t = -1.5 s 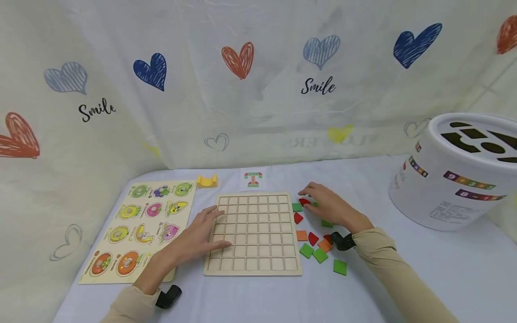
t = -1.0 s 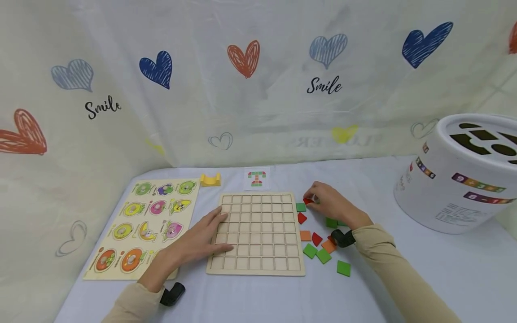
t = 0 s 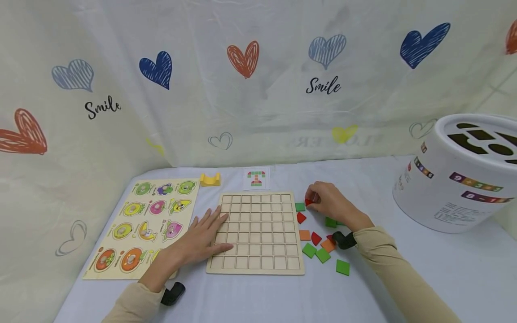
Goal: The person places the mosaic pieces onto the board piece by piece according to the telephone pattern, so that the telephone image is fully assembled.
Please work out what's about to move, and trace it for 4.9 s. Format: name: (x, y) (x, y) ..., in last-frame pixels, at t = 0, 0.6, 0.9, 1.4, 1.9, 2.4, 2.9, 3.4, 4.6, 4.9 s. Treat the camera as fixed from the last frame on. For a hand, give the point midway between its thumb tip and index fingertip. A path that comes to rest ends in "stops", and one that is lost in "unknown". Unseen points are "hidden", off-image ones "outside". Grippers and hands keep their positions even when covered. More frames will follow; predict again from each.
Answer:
red quarter-circle tile: (308, 202) (295, 198) (280, 201) (276, 205) stops
right hand: (314, 205) (301, 202) (286, 203) (282, 204) (282, 205) (280, 206) (281, 207) (314, 197) (335, 207) (336, 207)

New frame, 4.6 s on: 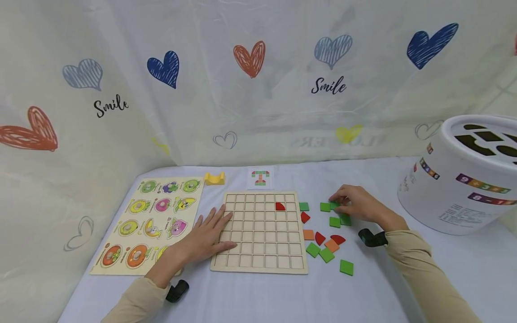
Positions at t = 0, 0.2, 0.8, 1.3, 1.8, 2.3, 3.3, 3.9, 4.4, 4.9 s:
dark green square tile: (334, 205) (334, 206) (334, 204) (334, 205) (324, 197) (283, 197) (269, 206) stops
right hand: (340, 208) (340, 208) (339, 208) (339, 207) (331, 201) (290, 200) (274, 205) stops

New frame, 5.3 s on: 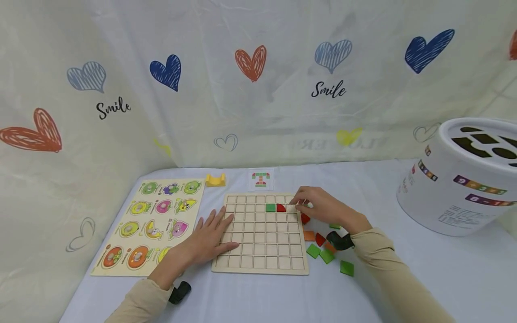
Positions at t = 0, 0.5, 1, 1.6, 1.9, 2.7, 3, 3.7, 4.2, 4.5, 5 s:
dark green square tile: (345, 221) (344, 221) (345, 220) (350, 222) (352, 223) (317, 215) (285, 209) (263, 206) stops
right hand: (301, 209) (346, 225) (349, 226) (354, 228) (356, 228) (324, 218) (293, 212) (268, 204) stops

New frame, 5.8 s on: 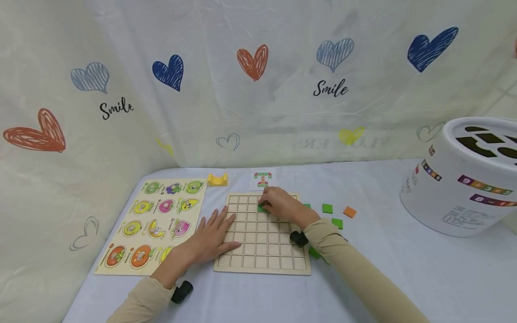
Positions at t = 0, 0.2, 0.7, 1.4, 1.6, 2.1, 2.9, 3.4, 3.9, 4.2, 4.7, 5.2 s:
dark green square tile: (307, 206) (307, 207) (307, 207) (307, 208) (306, 208) (313, 212) (316, 213) (309, 208) (274, 208) (258, 206) (253, 205) (251, 207)
right hand: (267, 208) (271, 208) (303, 215) (314, 212) (312, 211) (319, 215) (322, 217) (315, 213) (280, 210) (264, 206) (259, 205) (258, 205)

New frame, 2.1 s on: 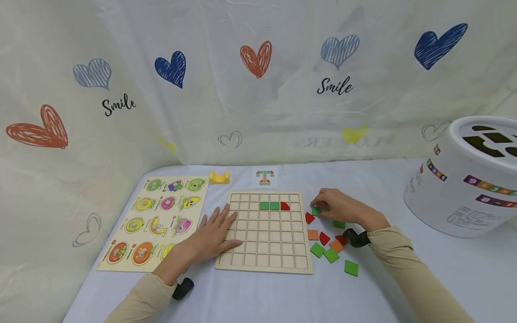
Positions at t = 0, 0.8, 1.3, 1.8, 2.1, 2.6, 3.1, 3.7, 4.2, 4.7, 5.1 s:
dark green square tile: (316, 211) (318, 212) (312, 207) (276, 206) (261, 205) (255, 204) stops
right hand: (321, 214) (324, 216) (318, 212) (282, 208) (266, 205) (261, 203) (260, 204) (259, 205) (258, 207) (281, 217) (318, 235)

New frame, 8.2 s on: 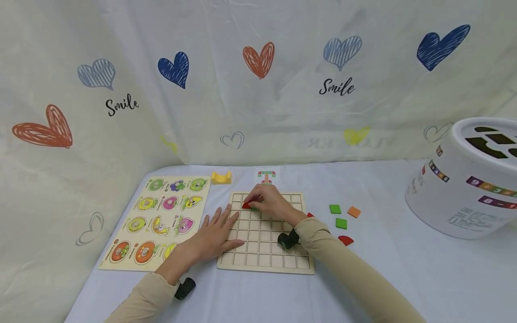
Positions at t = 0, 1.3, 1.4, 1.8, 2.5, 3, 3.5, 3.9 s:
right hand: (253, 205) (251, 206) (251, 207) (257, 210) (330, 213) (338, 214) stops

